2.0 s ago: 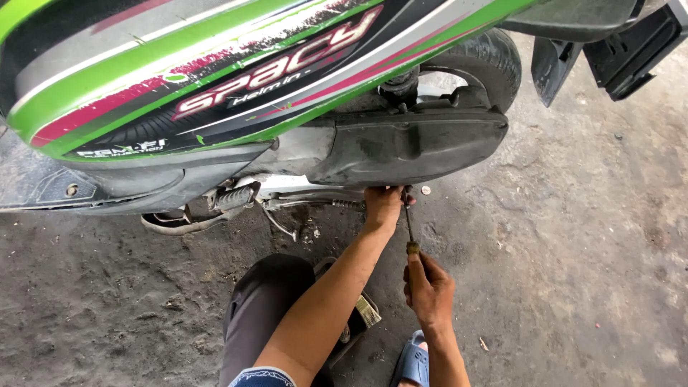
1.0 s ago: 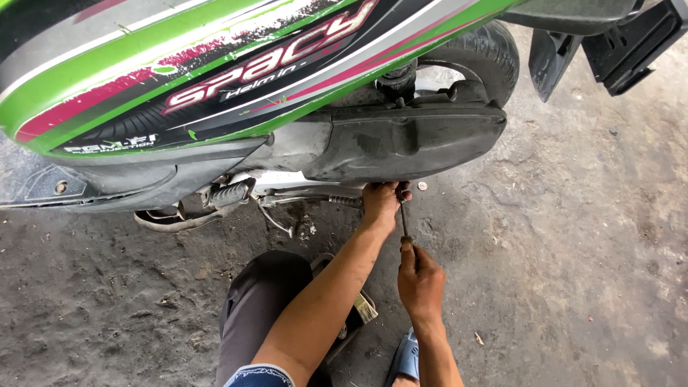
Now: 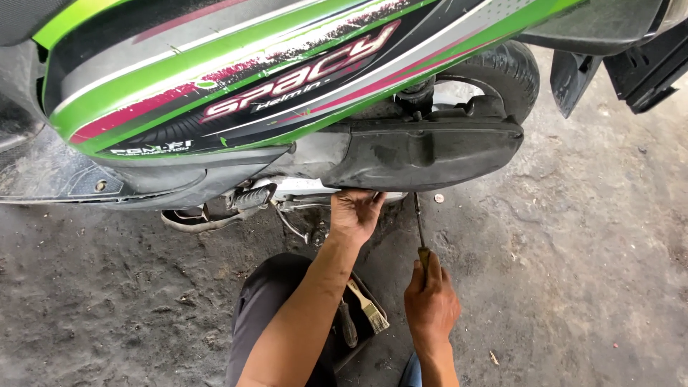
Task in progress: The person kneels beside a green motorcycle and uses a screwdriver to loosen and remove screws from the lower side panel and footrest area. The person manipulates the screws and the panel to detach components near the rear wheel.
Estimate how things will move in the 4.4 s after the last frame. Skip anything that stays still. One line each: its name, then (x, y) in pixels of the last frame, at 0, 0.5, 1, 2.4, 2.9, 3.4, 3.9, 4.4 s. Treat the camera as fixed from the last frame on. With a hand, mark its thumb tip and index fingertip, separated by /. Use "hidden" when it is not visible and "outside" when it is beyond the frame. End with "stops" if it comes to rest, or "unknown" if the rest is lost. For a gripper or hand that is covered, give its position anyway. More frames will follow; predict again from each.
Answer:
left hand: (370, 194)/(359, 190) (361, 196)/(355, 196) (347, 194)/(331, 188) (340, 190)/(334, 191) (341, 190)/(335, 190) (341, 191)/(333, 196) (342, 190)/(335, 190) (371, 202)/(373, 198)
right hand: (419, 264)/(429, 252) (418, 263)/(422, 256) (417, 261)/(418, 264) (417, 257)/(417, 279) stops

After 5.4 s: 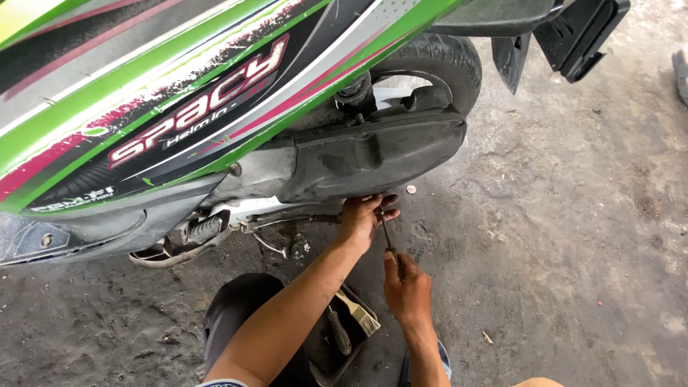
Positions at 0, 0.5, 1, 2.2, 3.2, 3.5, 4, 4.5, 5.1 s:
right hand: (388, 257)/(391, 276) (388, 257)/(391, 276) (387, 257)/(391, 277) (388, 257)/(391, 276) (383, 270)/(396, 253) stops

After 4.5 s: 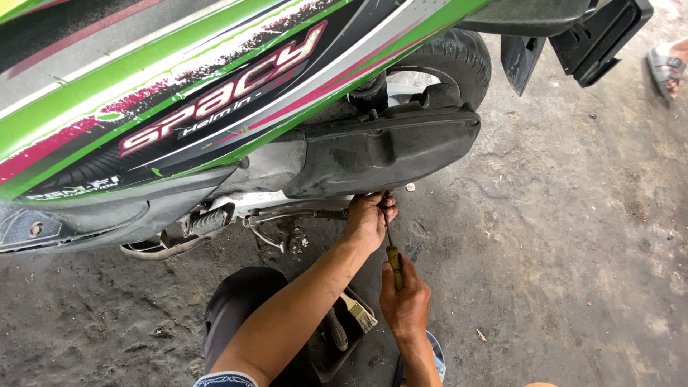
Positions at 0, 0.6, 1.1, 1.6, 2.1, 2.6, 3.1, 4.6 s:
right hand: (386, 267)/(399, 252) (387, 266)/(398, 253) (389, 263)/(385, 259) (388, 268)/(389, 254) (387, 269)/(394, 262) (390, 266)/(387, 259) (387, 267)/(388, 261) (383, 270)/(400, 256)

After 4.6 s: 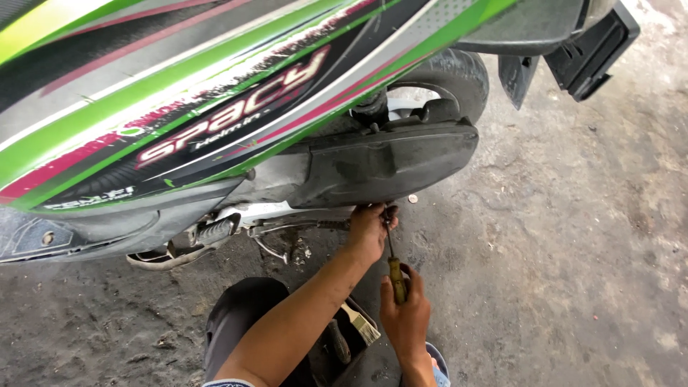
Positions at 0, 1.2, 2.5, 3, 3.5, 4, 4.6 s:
yellow-handled screwdriver: (392, 259) (401, 276) (404, 243) (397, 243) stops
left hand: (385, 203)/(389, 201) (392, 218)/(400, 214) (392, 183)/(386, 209) (394, 188)/(393, 208) (395, 187)/(395, 208) (392, 189)/(368, 210) (393, 199)/(374, 219)
right hand: (385, 280)/(402, 266) (409, 297)/(395, 311) (411, 276)/(405, 254) (404, 273)/(385, 278) (397, 276)/(411, 257) (410, 268)/(395, 268) (390, 284)/(404, 257)

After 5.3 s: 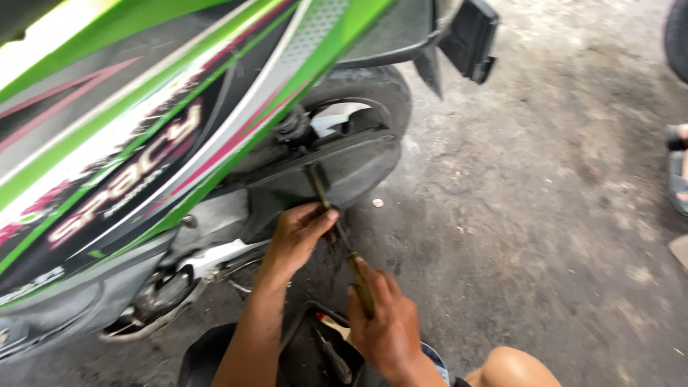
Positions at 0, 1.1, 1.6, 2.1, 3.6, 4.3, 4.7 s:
yellow-handled screwdriver: (348, 249) (353, 245) (295, 290) (238, 298) (226, 308) stops
left hand: (333, 213)/(330, 228) (335, 208)/(342, 218) (250, 240)/(252, 223) (213, 242)/(200, 238) (203, 233)/(218, 248) (200, 237)/(200, 232) (200, 236)/(202, 234)
right hand: (351, 290)/(358, 260) (358, 284)/(370, 254) (301, 327)/(305, 292) (247, 330)/(242, 315) (237, 319)/(228, 340) (226, 336)/(218, 336) (226, 332)/(223, 340)

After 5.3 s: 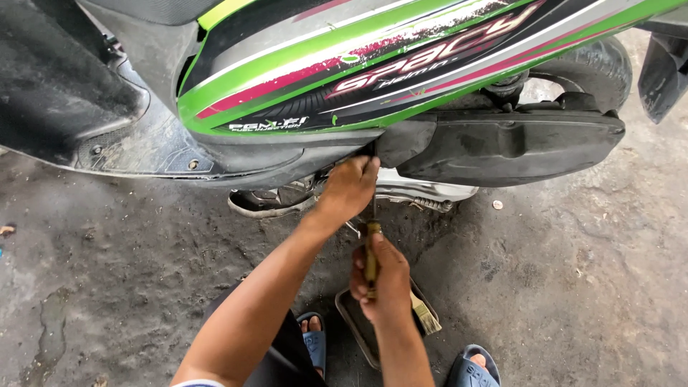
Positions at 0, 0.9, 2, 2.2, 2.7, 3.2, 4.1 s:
yellow-handled screwdriver: (373, 223) (423, 274) (360, 288) (348, 273) (333, 241) (325, 241) (324, 248)
left hand: (376, 159)/(376, 186) (392, 177)/(380, 168) (319, 182)/(323, 184) (318, 195)/(319, 184) (323, 186)/(325, 186) (327, 182)/(327, 182) (320, 186)/(323, 188)
right hand: (378, 237)/(364, 247) (422, 294)/(409, 303) (363, 309)/(361, 316) (349, 287)/(351, 287) (331, 250)/(334, 249) (329, 249)/(320, 256) (329, 252)/(321, 263)

